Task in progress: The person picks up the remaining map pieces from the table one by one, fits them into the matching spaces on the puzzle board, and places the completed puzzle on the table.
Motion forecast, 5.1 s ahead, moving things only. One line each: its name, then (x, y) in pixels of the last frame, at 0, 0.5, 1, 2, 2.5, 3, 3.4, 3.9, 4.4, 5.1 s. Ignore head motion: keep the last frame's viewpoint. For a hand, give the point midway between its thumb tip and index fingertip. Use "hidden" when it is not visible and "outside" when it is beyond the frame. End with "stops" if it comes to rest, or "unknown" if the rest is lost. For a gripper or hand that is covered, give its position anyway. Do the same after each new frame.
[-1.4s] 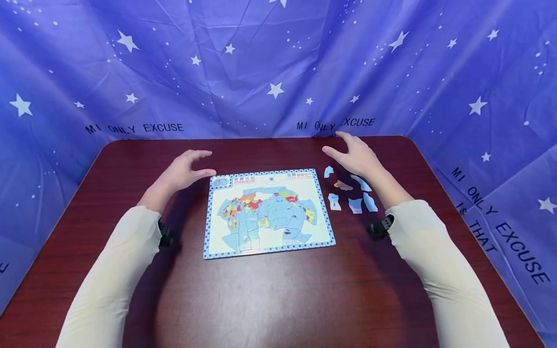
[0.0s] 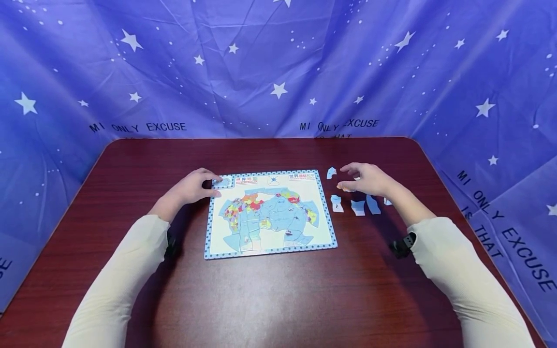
right hand: (345, 178) (344, 184) (340, 196) (339, 204) (338, 205) (340, 203) (341, 200) (344, 196) (344, 194) (341, 189)

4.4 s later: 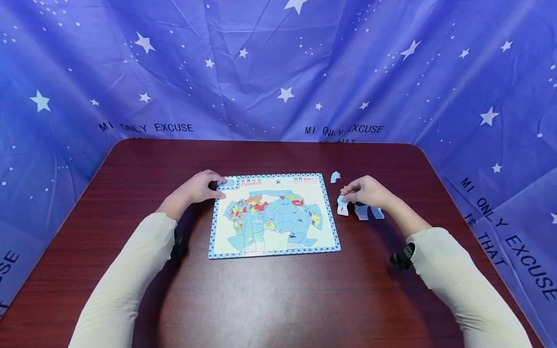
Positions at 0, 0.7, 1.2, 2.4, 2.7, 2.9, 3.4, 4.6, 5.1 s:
blue and white puzzle piece with a dark mark: (343, 205) (340, 200) (337, 199) (326, 200) (323, 201) (320, 201) (314, 203) (303, 208) (296, 211)
right hand: (348, 197) (345, 192) (343, 190) (330, 192) (326, 193) (324, 193) (318, 194) (305, 199) (298, 201)

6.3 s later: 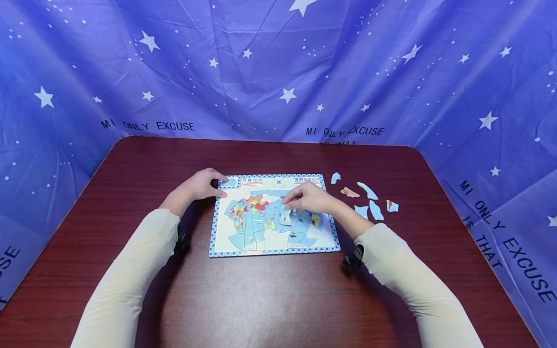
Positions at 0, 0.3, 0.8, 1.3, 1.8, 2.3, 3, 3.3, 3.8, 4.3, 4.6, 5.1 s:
blue and white puzzle piece with a dark mark: (286, 217) (283, 219) (278, 225) (276, 229) (273, 235) (271, 239) stops
right hand: (287, 207) (285, 209) (279, 215) (276, 220) (274, 226) (273, 230) (273, 232) (272, 233) (271, 236) stops

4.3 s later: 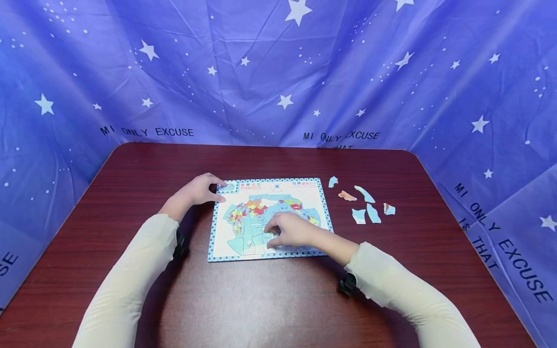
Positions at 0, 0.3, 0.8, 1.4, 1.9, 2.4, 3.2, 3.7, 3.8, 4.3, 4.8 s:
right hand: (269, 242) (269, 242) (269, 242) (269, 243) (269, 244) (269, 244) (271, 241) (288, 227) (293, 224) (326, 213) (352, 210)

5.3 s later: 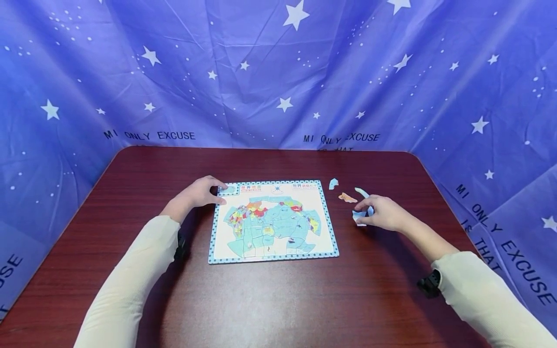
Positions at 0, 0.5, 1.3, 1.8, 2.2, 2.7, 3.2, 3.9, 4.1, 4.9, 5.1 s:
wide light blue puzzle piece: (359, 217) (359, 217) (359, 218) (358, 217) (356, 217) (353, 216) (348, 216) (342, 216) (339, 216) (333, 217) (331, 216)
right hand: (361, 217) (364, 219) (364, 220) (363, 220) (361, 219) (357, 219) (352, 219) (345, 218) (343, 218) (338, 220) (336, 220)

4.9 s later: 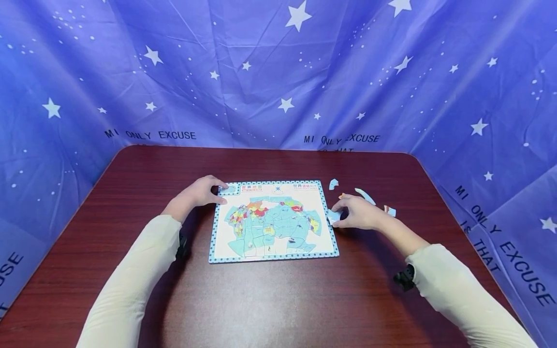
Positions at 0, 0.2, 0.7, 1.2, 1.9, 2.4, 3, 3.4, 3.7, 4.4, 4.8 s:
wide light blue puzzle piece: (333, 217) (332, 216) (327, 217) (321, 218) (314, 219) (309, 219) (304, 220) (301, 221) (300, 222) (297, 225) (295, 227)
right hand: (338, 220) (336, 220) (330, 220) (325, 220) (317, 221) (312, 223) (307, 224) (303, 225) (302, 226) (300, 228) (297, 230)

